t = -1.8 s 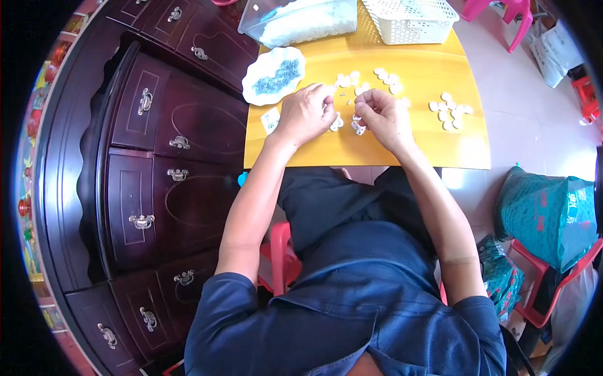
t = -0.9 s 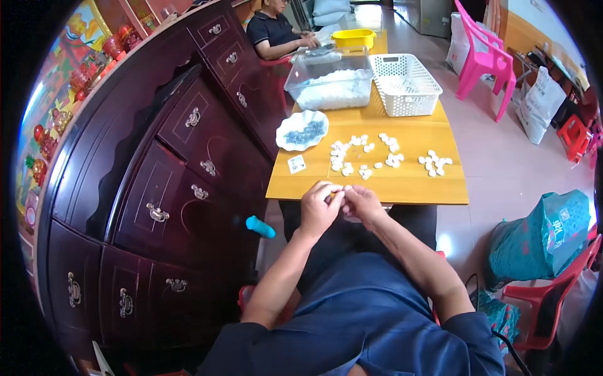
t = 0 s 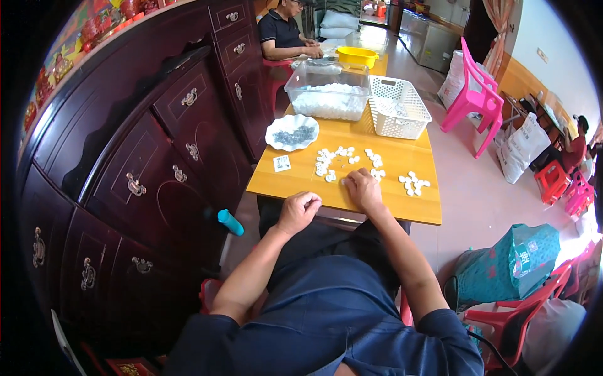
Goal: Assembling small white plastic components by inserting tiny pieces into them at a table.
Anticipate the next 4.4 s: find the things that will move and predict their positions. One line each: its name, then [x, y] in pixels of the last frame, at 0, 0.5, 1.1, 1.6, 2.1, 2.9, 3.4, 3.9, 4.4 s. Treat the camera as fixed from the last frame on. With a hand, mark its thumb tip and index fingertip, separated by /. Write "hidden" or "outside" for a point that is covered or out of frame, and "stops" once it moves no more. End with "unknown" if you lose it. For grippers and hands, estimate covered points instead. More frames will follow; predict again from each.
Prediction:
left hand: [319, 202]/[317, 201] [321, 199]/[319, 198] [321, 201]/[318, 202] [324, 205]/[322, 204] [329, 207]/[327, 207] [333, 209]/[332, 208] [334, 211]/[331, 210] [333, 209]/[332, 208] [331, 205]/[331, 206]
right hand: [347, 181]/[349, 180] [360, 177]/[361, 178] [350, 184]/[355, 185] [350, 184]/[356, 184] [344, 204]/[345, 204] [341, 205]/[340, 209] [339, 204]/[340, 207] [339, 205]/[339, 208] [338, 210]/[337, 212]

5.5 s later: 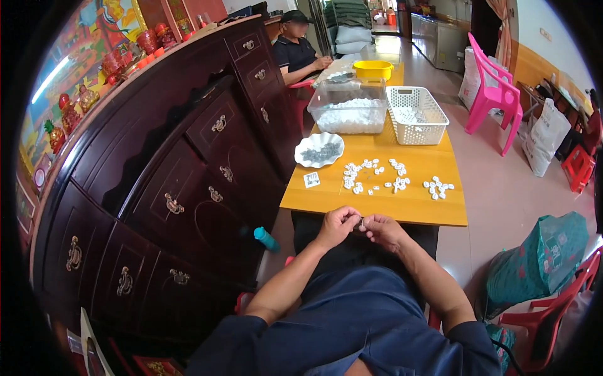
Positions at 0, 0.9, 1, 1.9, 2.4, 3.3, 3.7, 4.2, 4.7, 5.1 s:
small white plastic housing: [362, 223] [361, 220] [362, 220] [361, 219] [361, 222] [366, 214] [371, 213] [363, 215] stops
small white plastic cap: hidden hidden hidden hidden hidden hidden hidden [336, 198] [356, 207] [358, 210]
left hand: [357, 217]/[359, 217] [356, 216]/[357, 216] [356, 217]/[357, 217] [356, 215]/[356, 215] [357, 217]/[357, 217] [355, 191]/[350, 191] [357, 193]/[349, 193] [344, 199]/[341, 199] [354, 204]/[358, 200] [356, 208]/[359, 205]
right hand: [365, 220]/[363, 225] [365, 216]/[364, 221] [365, 217]/[364, 221] [365, 216]/[363, 219] [363, 218]/[363, 220] [369, 210]/[368, 212] stops

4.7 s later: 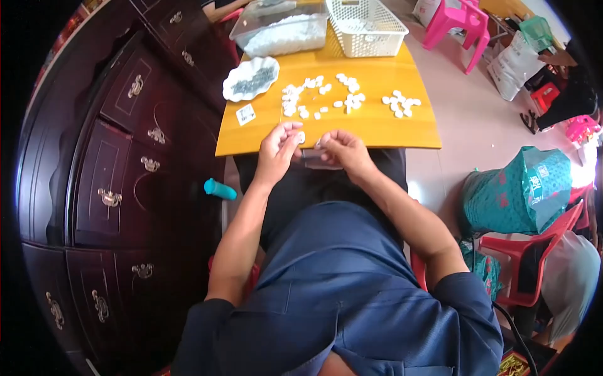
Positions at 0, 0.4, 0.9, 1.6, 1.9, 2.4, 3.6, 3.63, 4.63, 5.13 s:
small white plastic housing: [318, 145] [315, 147] [314, 149] [313, 150] [312, 150] [312, 145] [312, 147] [312, 147] [384, 122] [391, 114]
small white plastic cap: [301, 137] [304, 140] [306, 142] [307, 143] [309, 144] [310, 143] [311, 146] [311, 145] [384, 122] [391, 114]
small round white plastic part: hidden hidden hidden hidden hidden hidden [302, 115] [302, 115] [301, 114] [301, 127]
left hand: [297, 134]/[302, 128] [300, 139]/[304, 134] [302, 139]/[306, 137] [305, 140]/[307, 135] [307, 141]/[310, 137] [308, 143]/[312, 138] [316, 150]/[314, 140] [316, 150]/[314, 140] [304, 119]/[302, 112] [301, 127]/[304, 128]
right hand: [323, 138]/[321, 142] [318, 140]/[318, 144] [317, 142]/[317, 145] [317, 144]/[316, 147] [317, 144]/[316, 148] [315, 144]/[313, 146] [319, 143]/[314, 147] [319, 143]/[314, 147] [388, 115]/[391, 120] [392, 111]/[396, 111]

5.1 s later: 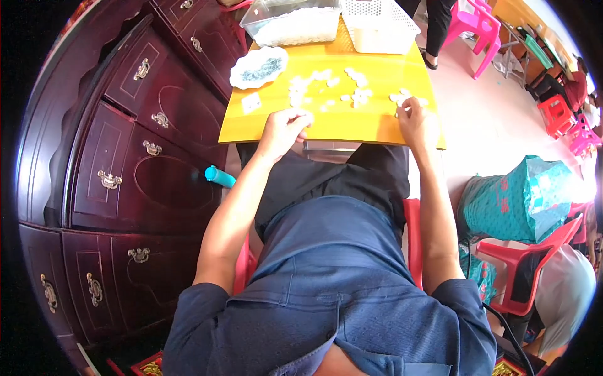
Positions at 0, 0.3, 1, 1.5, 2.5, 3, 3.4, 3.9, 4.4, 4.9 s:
small round white plastic part: [308, 118] [326, 130] [324, 134] [327, 133] [328, 133] [329, 136] [329, 135] [371, 116] [401, 98] hidden
left hand: [309, 118]/[311, 120] [321, 131]/[325, 126] [323, 133]/[324, 127] [322, 132]/[326, 120] [322, 130]/[320, 136] [325, 135]/[321, 142] [324, 135]/[318, 139] [317, 136]/[315, 140] [313, 116]/[310, 116] [319, 88]/[317, 82]
right hand: [400, 109]/[404, 109] [332, 134]/[332, 133] [330, 134]/[327, 139] [329, 132]/[327, 136] [335, 130]/[330, 135] [335, 131]/[329, 137] [336, 131]/[330, 136] [369, 115]/[373, 116] [396, 96]/[402, 96] [353, 101]/[358, 98]

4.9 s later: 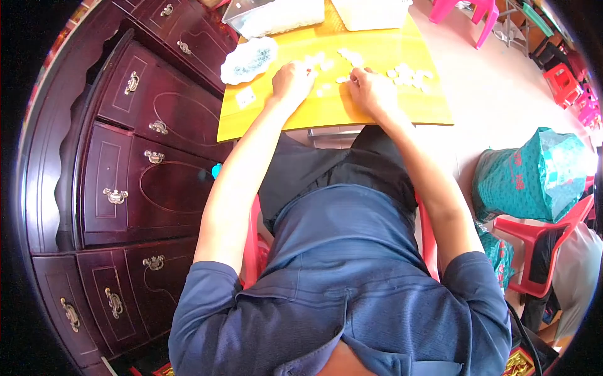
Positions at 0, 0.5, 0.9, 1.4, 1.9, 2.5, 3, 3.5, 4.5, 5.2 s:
small white plastic housing: [357, 79] [365, 86] [331, 94] [327, 119] [325, 123] [323, 126] [318, 124] [302, 119] stops
left hand: [313, 73]/[311, 67] [312, 65]/[316, 60] [326, 92]/[322, 90] [323, 120]/[322, 118] [318, 122]/[317, 122] [320, 125]/[317, 125] [317, 125]/[318, 129] [316, 127]/[315, 128] [310, 120]/[309, 123] [309, 118]/[309, 120]
right hand: [351, 82]/[356, 79] [359, 87]/[360, 85] [335, 93]/[333, 98] [332, 117]/[328, 121] [327, 120]/[325, 127] [327, 125]/[330, 126] [323, 126]/[328, 126] [330, 108]/[333, 114] [330, 82]/[334, 81] [329, 90]/[331, 84]

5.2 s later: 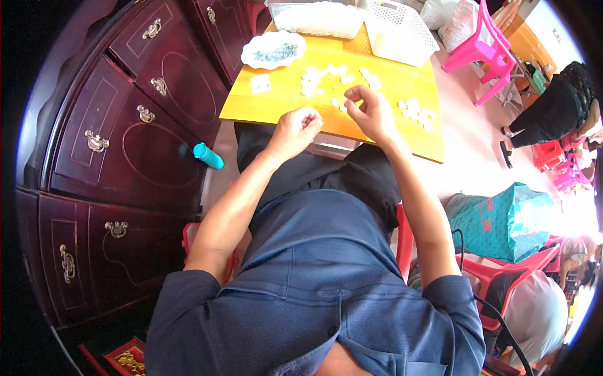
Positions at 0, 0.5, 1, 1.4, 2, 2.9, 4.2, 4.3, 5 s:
small white plastic housing: [315, 118] [340, 136] [337, 142] [336, 139] [339, 143] [337, 140] [362, 123] stops
left hand: [319, 122]/[318, 124] [331, 136]/[328, 134] [332, 140]/[330, 139] [332, 138]/[329, 136] [333, 140]/[334, 138] [331, 134]/[332, 136] [338, 112]/[336, 108] stops
right hand: [347, 102]/[349, 98] [345, 134]/[339, 129] [340, 141]/[342, 138] [339, 138]/[339, 137] [344, 138]/[345, 138] [340, 137]/[342, 134] [365, 121]/[367, 117] [365, 120]/[367, 117] [362, 121]/[361, 118]

